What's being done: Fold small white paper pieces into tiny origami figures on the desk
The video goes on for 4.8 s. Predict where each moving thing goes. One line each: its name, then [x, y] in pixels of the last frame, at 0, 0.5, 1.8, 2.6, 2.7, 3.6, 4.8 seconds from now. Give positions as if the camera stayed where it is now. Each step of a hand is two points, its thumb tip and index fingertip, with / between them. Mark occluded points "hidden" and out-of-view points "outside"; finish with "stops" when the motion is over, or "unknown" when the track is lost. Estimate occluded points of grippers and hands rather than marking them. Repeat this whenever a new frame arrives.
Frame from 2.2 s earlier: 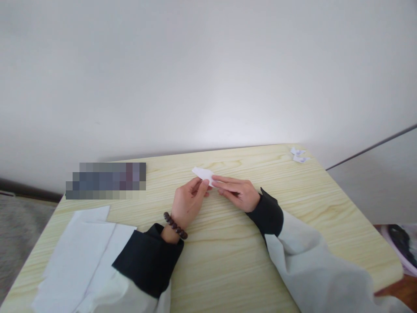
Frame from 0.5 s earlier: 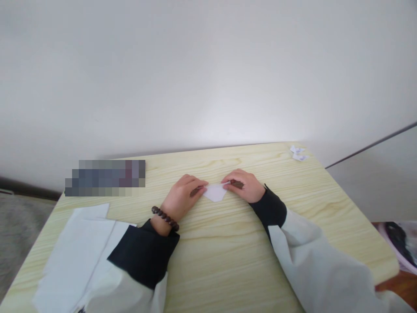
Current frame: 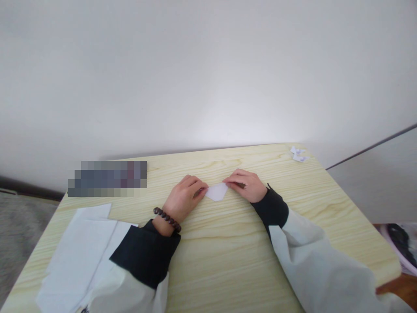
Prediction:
left hand: [206, 189]/[209, 189] [202, 194]/[212, 190] [208, 191]/[209, 187] [213, 195]/[215, 194] [213, 195]/[215, 195] [200, 188]/[203, 188] [208, 189]/[208, 192]
right hand: [229, 182]/[223, 184] [231, 185]/[225, 188] [219, 189]/[222, 190] [219, 195]/[217, 194] [219, 195]/[216, 195] [233, 184]/[231, 187] [234, 189]/[233, 195]

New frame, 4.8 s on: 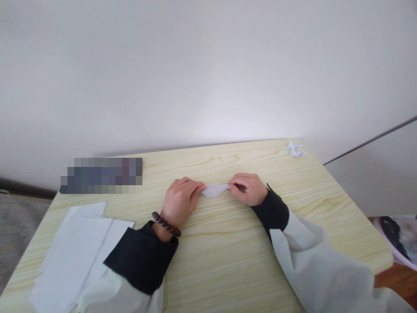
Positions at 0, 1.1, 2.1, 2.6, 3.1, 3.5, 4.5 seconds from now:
small folded white paper: [214, 190] [221, 184] [214, 186] [211, 183] [203, 180] [203, 183] [209, 186]
left hand: [205, 186]/[205, 188] [207, 188]/[207, 191] [205, 190]/[211, 183] [206, 187]/[204, 187] [202, 186]/[196, 185] [201, 181]/[192, 169] [209, 189]/[211, 185]
right hand: [231, 185]/[230, 191] [233, 176]/[232, 183] [230, 176]/[230, 186] [228, 179]/[227, 188] [228, 181]/[234, 192] [227, 181]/[232, 192] [220, 189]/[220, 189]

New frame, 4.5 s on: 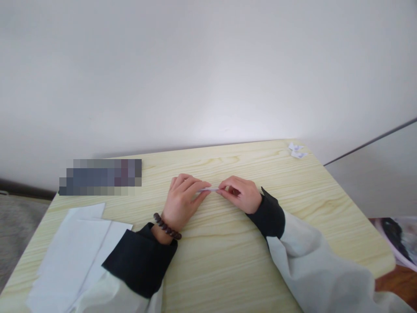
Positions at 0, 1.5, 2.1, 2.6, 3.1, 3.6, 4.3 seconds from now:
small folded white paper: [208, 189] [214, 189] [202, 193] [202, 195] [197, 193] hidden hidden

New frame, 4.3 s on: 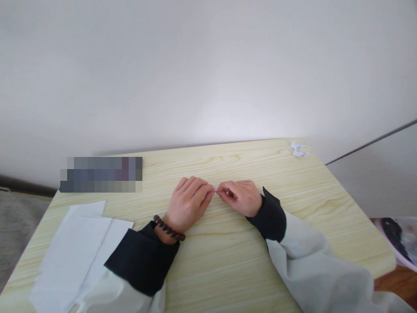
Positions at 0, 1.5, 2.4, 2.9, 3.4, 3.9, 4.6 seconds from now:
small folded white paper: hidden hidden [210, 188] [209, 210] [201, 208] [201, 208] [205, 199]
left hand: [212, 193]/[213, 192] [211, 193]/[216, 189] [213, 192]/[214, 186] [216, 192]/[218, 194] [217, 193]/[216, 202] stops
right hand: [219, 191]/[220, 193] [220, 191]/[218, 189] [225, 186]/[225, 183] [223, 192]/[218, 192] [224, 196]/[216, 196] [222, 196]/[221, 195] [223, 199]/[224, 204]

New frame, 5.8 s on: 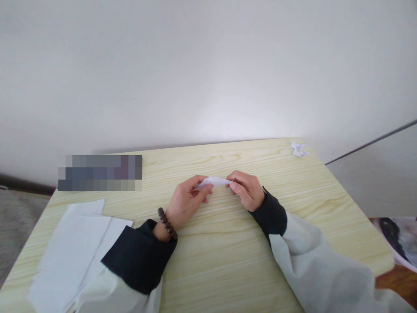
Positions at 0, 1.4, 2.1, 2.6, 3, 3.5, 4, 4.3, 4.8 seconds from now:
left hand: [213, 187]/[213, 185] [210, 185]/[207, 183] [208, 185]/[209, 185] [209, 186]/[208, 187] [210, 187]/[207, 188] [207, 181]/[204, 181] [208, 185]/[206, 184] [204, 179]/[202, 180] [205, 181]/[206, 179]
right hand: [230, 185]/[227, 188] [225, 186]/[222, 184] [225, 186]/[220, 187] [224, 186]/[220, 186] [223, 187]/[220, 185] [224, 182]/[221, 181] stops

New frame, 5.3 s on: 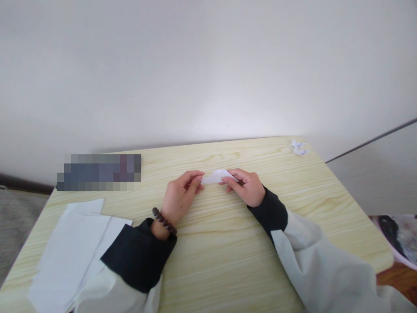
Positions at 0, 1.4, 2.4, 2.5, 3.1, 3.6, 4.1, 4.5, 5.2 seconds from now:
small folded white paper: [218, 177] [220, 178] [213, 172] [213, 171] [213, 172] [213, 172] [210, 174] [208, 175] [206, 176]
left hand: [203, 178]/[204, 175] [209, 183]/[208, 185] [202, 177]/[200, 176] [201, 177]/[200, 177] [203, 178]/[203, 178] [204, 179]/[202, 172] [207, 184]/[205, 167] stops
right hand: [225, 179]/[221, 178] [225, 180]/[221, 179] [229, 174]/[222, 170] [228, 174]/[222, 170] [227, 174]/[221, 170] [228, 175]/[223, 167] [228, 177]/[221, 170] [226, 181]/[218, 174] [222, 187]/[217, 177]

